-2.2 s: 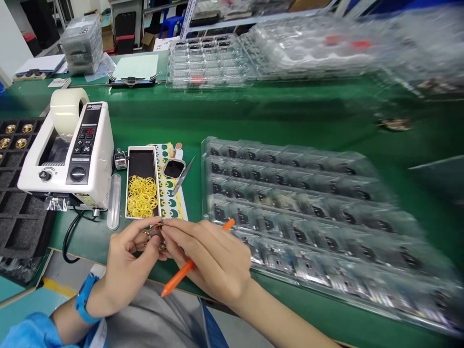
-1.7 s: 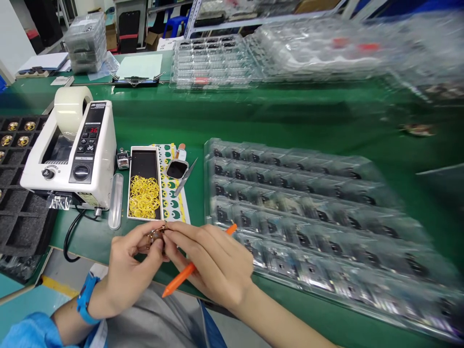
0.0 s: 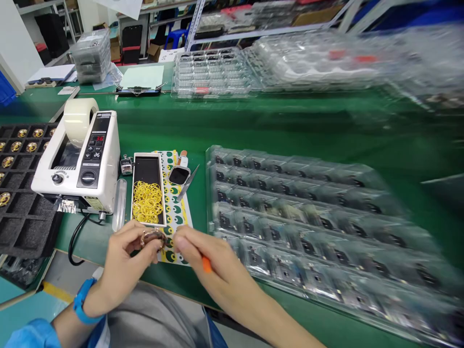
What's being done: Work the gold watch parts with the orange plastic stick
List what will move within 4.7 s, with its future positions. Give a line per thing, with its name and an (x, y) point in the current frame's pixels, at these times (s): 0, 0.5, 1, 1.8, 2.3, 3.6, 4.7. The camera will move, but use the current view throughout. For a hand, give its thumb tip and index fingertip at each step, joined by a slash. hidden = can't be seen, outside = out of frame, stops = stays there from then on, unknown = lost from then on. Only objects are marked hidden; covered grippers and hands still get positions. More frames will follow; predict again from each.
orange plastic stick: (205, 262) (197, 268) (202, 252) (209, 228) (206, 229) (241, 107) (250, 102)
gold watch case: (154, 239) (155, 236) (162, 235) (173, 233) (172, 234) (204, 122) (233, 114)
left hand: (161, 238)/(163, 244) (139, 246)/(138, 221) (67, 207)/(72, 216) (173, 232)/(168, 248) (169, 231)/(163, 247) (19, 156)/(25, 157) unknown
right hand: (178, 237)/(188, 266) (164, 246)/(164, 263) unknown

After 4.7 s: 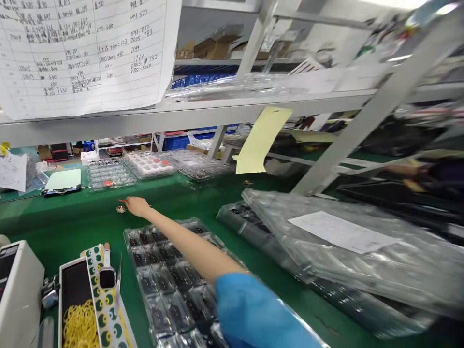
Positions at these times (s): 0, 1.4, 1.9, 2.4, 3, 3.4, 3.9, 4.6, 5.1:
orange plastic stick: (134, 204) (144, 254) (142, 251) (159, 248) outside outside (154, 340) (161, 307) (171, 296)
gold watch case: hidden hidden hidden (107, 319) (99, 320) (100, 314) (107, 318) (120, 339) (108, 340)
right hand: (124, 212)/(126, 207) (136, 258)/(133, 248) (130, 256)/(131, 248) (147, 235)/(144, 251) outside outside unknown

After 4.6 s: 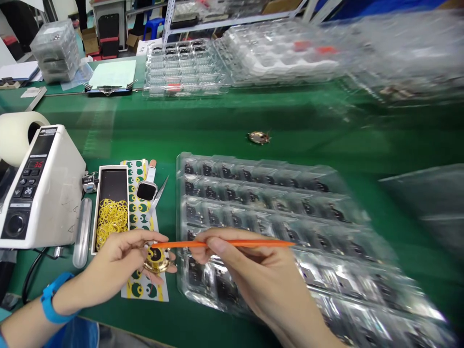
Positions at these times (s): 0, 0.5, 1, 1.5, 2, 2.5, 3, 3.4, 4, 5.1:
orange plastic stick: (221, 244) (264, 247) (176, 272) (162, 244) (144, 227) (137, 212) (143, 237) (145, 230) (145, 231) (395, 172)
gold watch case: (156, 257) (140, 246) (136, 238) (133, 234) (112, 227) (115, 230) (110, 230) (112, 235) (113, 237) hidden
left hand: (160, 254)/(175, 244) (157, 254)/(147, 237) (146, 242)/(144, 225) (136, 242)/(142, 221) (113, 231)/(118, 208) (119, 236)/(130, 216) (118, 237)/(124, 214) (115, 246)/(126, 218) (115, 249)/(130, 220) unknown
right hand: (208, 239)/(195, 240) (265, 237)/(224, 238) (155, 241)/(147, 244) (147, 234)/(143, 246) (117, 238)/(124, 244) (118, 227)/(121, 228) (121, 225)/(109, 232) (120, 221)/(117, 230) (120, 224)/(117, 235) (335, 157)/(356, 150)

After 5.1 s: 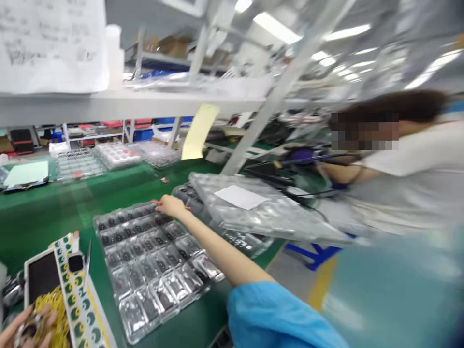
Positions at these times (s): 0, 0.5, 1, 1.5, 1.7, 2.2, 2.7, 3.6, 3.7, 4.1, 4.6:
orange plastic stick: (170, 205) (127, 208) (84, 305) (92, 294) (87, 286) (86, 289) (85, 300) (82, 298) (80, 298) (85, 313) (89, 312)
gold watch case: hidden hidden hidden (49, 327) (57, 319) (60, 319) (59, 321) (56, 320) (56, 320) (57, 324) (51, 324)
round metal watch back: hidden hidden hidden (64, 303) (59, 319) (59, 318) (59, 322) (56, 322) (57, 321) (57, 327) hidden
right hand: (156, 204)/(159, 199) (112, 230)/(115, 223) (58, 338)/(60, 322) (72, 302)/(63, 320) (63, 306)/(69, 317) (65, 306)/(69, 320) (67, 307)/(69, 321) (64, 309)/(64, 308) (63, 310)/(64, 314) (62, 322)/(59, 331) (66, 308)/(59, 319)

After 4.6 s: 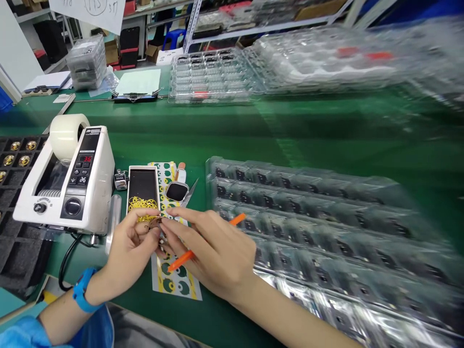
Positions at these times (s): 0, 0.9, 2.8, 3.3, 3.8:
orange plastic stick: (207, 243) (199, 242) hidden (185, 237) (182, 240)
gold watch case: (156, 222) (154, 226) hidden (156, 246) (155, 251)
left hand: (171, 227)/(159, 217) (161, 233)/(160, 223) (48, 240)/(60, 255) (101, 258)/(100, 287) (146, 247)/(141, 272)
right hand: (175, 220)/(165, 224) (163, 229)/(161, 228) unknown

